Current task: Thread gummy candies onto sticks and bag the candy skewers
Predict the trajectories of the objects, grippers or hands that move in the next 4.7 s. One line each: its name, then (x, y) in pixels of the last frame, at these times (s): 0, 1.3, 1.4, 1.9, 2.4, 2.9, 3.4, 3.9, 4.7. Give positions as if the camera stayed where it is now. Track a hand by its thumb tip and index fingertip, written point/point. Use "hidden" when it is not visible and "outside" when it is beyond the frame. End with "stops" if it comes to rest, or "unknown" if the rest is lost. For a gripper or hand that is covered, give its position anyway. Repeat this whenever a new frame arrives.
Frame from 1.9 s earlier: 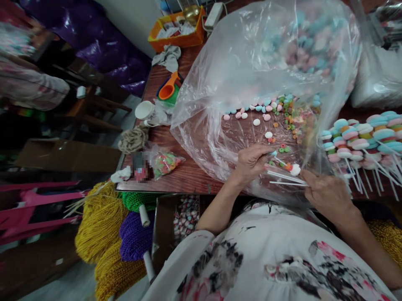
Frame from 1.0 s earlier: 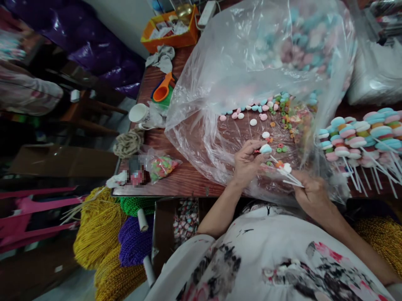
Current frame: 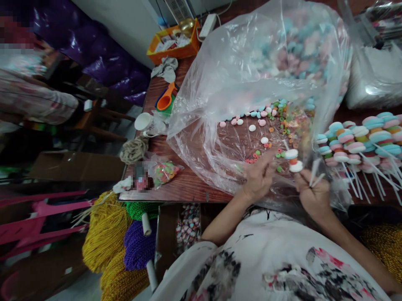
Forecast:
candy skewer with white and blue marshmallows: (295, 163) (280, 170) (280, 171) (306, 156) (302, 164) (301, 164) (301, 164) (290, 165) (282, 169)
bunch of white sticks: (315, 176) (291, 183) (288, 182) (327, 167) (315, 175) (313, 177) (314, 177) (306, 177) (300, 183)
blue and white marshmallow: (291, 155) (274, 166) (274, 167) (302, 149) (298, 158) (295, 159) (297, 158) (286, 160) (278, 164)
orange gummy ring: hidden hidden hidden hidden hidden (286, 153) (293, 155) (282, 156) (273, 160)
left hand: (273, 163)/(277, 150) (261, 158)/(261, 160) (264, 161)/(262, 163) (275, 153)/(278, 149) (279, 152)/(284, 152) (274, 157)/(279, 152) (276, 162)/(285, 160) (271, 148)/(271, 144) (270, 157)/(268, 154)
right hand: (296, 177)/(291, 180) (294, 185)/(285, 183) (295, 186)/(285, 181) (306, 173)/(303, 177) (312, 178)/(306, 177) (311, 180)/(305, 175) (312, 180)/(306, 175) (303, 183)/(295, 180) (294, 186)/(288, 188)

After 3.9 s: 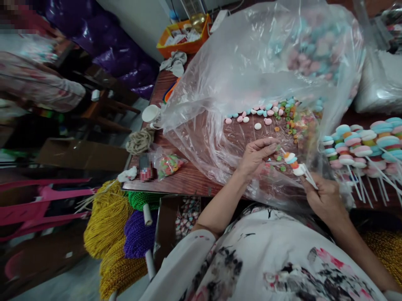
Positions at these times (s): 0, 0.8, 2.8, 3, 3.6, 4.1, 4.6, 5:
candy skewer with white and blue marshmallows: (295, 165) (286, 168) (296, 164) (296, 164) (295, 164) (289, 167) (290, 172) (291, 173)
bunch of white sticks: (310, 177) (304, 183) (310, 173) (309, 172) (308, 174) (305, 178) (301, 188) (300, 190)
blue and white marshmallow: (291, 159) (282, 162) (294, 160) (294, 160) (292, 160) (286, 163) (287, 167) (287, 169)
orange gummy ring: (286, 155) (278, 158) (290, 156) (290, 156) (289, 157) (282, 159) (282, 164) (282, 164)
pink and blue marshmallow: hidden hidden hidden hidden hidden (261, 135) (271, 150) (272, 151)
left hand: (278, 146)/(277, 142) (276, 155)/(274, 152) unknown
right hand: (306, 182)/(299, 179) (297, 185)/(291, 186) (301, 178)/(300, 183) (300, 177)/(299, 182) (300, 178)/(297, 180) (298, 183)/(293, 185) (304, 190)/(295, 188) (305, 193)/(292, 186)

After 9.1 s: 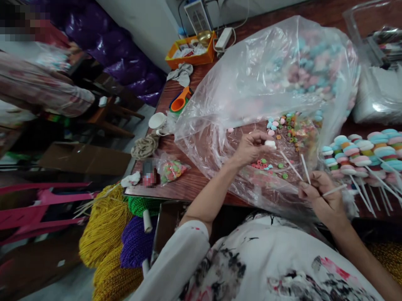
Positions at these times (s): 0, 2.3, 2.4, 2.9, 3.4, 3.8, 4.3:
bunch of white sticks: hidden (283, 178) (285, 177) (298, 171) (322, 166) (300, 186) (292, 194)
white skewer stick: hidden (274, 173) (276, 173) (284, 163) (310, 157) (287, 166) (281, 171)
white marshmallow: (271, 145) (263, 158) (264, 157) (292, 173) (312, 164) (289, 169) (284, 174)
yellow gummy ring: hidden hidden hidden hidden hidden (275, 153) (269, 161)
left hand: (276, 149)/(272, 142) (265, 164)/(262, 150) (268, 164)/(266, 151) (285, 175)/(293, 167) (290, 138)/(292, 139) (276, 156)/(277, 152) (269, 165)/(271, 159)

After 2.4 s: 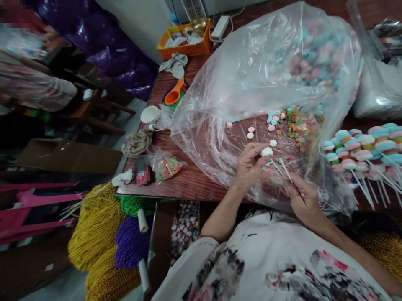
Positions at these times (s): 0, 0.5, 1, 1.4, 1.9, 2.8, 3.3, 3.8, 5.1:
bunch of white sticks: (287, 173) (300, 166) (325, 161) (302, 181) (293, 190) (301, 196) (299, 196) (314, 171) (300, 199)
white skewer stick: (278, 169) (286, 159) (312, 153) (288, 161) (282, 167) (282, 171) (282, 172) (303, 162) (283, 172)
white marshmallow: (267, 152) (295, 169) (314, 159) (291, 164) (286, 170) (285, 174) (286, 175) (305, 166) (286, 175)
yellow gummy ring: hidden hidden hidden (277, 148) (271, 156) (271, 161) (282, 172) (303, 163) (282, 173)
pink marshmallow: (251, 130) (251, 130) (251, 130) (251, 130) (251, 130) (251, 130) (251, 130) (251, 128) (265, 155)
left hand: (271, 159)/(269, 146) (288, 171)/(296, 162) (291, 134)/(293, 135) (279, 151)/(279, 147) (272, 161)/(274, 154) (264, 159)/(256, 141) (281, 175)/(271, 149) (252, 128)/(253, 131) (269, 162)/(263, 151)
right hand: (284, 186)/(278, 174) (296, 179)/(291, 179) (312, 172)/(309, 178) (299, 179)/(292, 177) (298, 185)/(286, 179) (291, 186)/(284, 181) (290, 187)/(283, 183) (305, 179)/(302, 180) (292, 189)/(285, 184)

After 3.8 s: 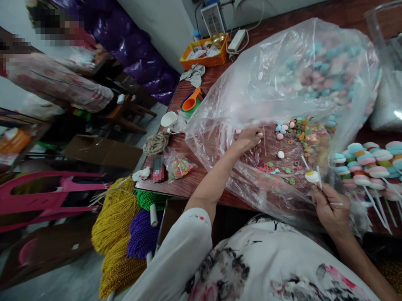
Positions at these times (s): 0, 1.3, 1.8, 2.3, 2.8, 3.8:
bunch of white sticks: (322, 184) (305, 211) (296, 210) (286, 194) (303, 196) (319, 185)
white skewer stick: (310, 173) (288, 181) (282, 179) (280, 177) (287, 174) (306, 167)
white marshmallow: (312, 177) (292, 185) (284, 182) (280, 178) (288, 177) (309, 171)
yellow gummy ring: (310, 174) (288, 182) (280, 178) (278, 174) (285, 172) (306, 168)
pink marshmallow: (259, 135) (271, 164) (273, 163) (281, 161) (281, 167) (303, 161)
left hand: (261, 135)/(262, 138) (274, 171)/(269, 160) (270, 169)/(277, 163) (273, 169)/(285, 161) (283, 167)/(288, 159) (286, 129)/(289, 128)
right hand: (312, 191)/(309, 191) (297, 200)/(291, 194) (286, 197)/(278, 191) (283, 192)/(275, 190) (290, 192)/(285, 192) (313, 185)/(308, 185)

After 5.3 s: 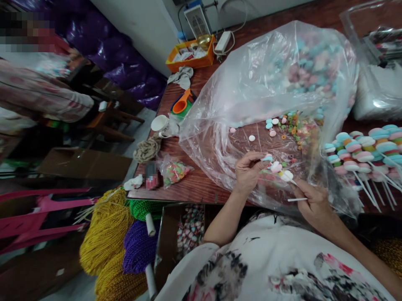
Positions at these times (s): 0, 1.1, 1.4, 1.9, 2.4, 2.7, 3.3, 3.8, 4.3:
bunch of white sticks: (298, 199) (289, 193) (290, 196) (304, 199) (352, 195) (326, 194) (319, 200) (311, 201) (310, 202)
white skewer stick: (283, 173) (280, 169) (283, 169) (289, 178) (325, 169) (312, 172) (299, 173) (293, 178) (289, 178)
white marshmallow: (286, 176) (283, 172) (286, 172) (293, 181) (328, 174) (316, 176) (303, 176) (298, 181) (294, 181)
yellow gummy ring: (282, 173) (280, 169) (282, 169) (289, 178) (325, 169) (312, 172) (298, 173) (293, 178) (289, 178)
pink marshmallow: (276, 167) (276, 163) (278, 163) (284, 172) (323, 161) (308, 166) (293, 166) (286, 174) (284, 173)
light blue marshmallow: (267, 158) (273, 157) (272, 157) (254, 148) (259, 152) (261, 154) (268, 159) (261, 166) (264, 169)
red gummy ring: hidden hidden hidden hidden hidden hidden (285, 163) (276, 168) (280, 169)
left hand: (269, 163)/(264, 157) (270, 163)/(274, 156) (274, 163)/(274, 151) (255, 146)/(254, 144) (299, 162)/(298, 159) (290, 158)/(292, 158) (283, 160)/(282, 155) (276, 166)/(276, 164) (279, 167)/(279, 166)
right hand: (295, 190)/(287, 186) (290, 187)/(283, 186) (297, 188)/(286, 183) (300, 194)/(294, 195) (328, 188)/(323, 190) (322, 189)/(314, 185) (308, 190)/(302, 186) (311, 195)/(301, 191) (299, 193)/(293, 194)

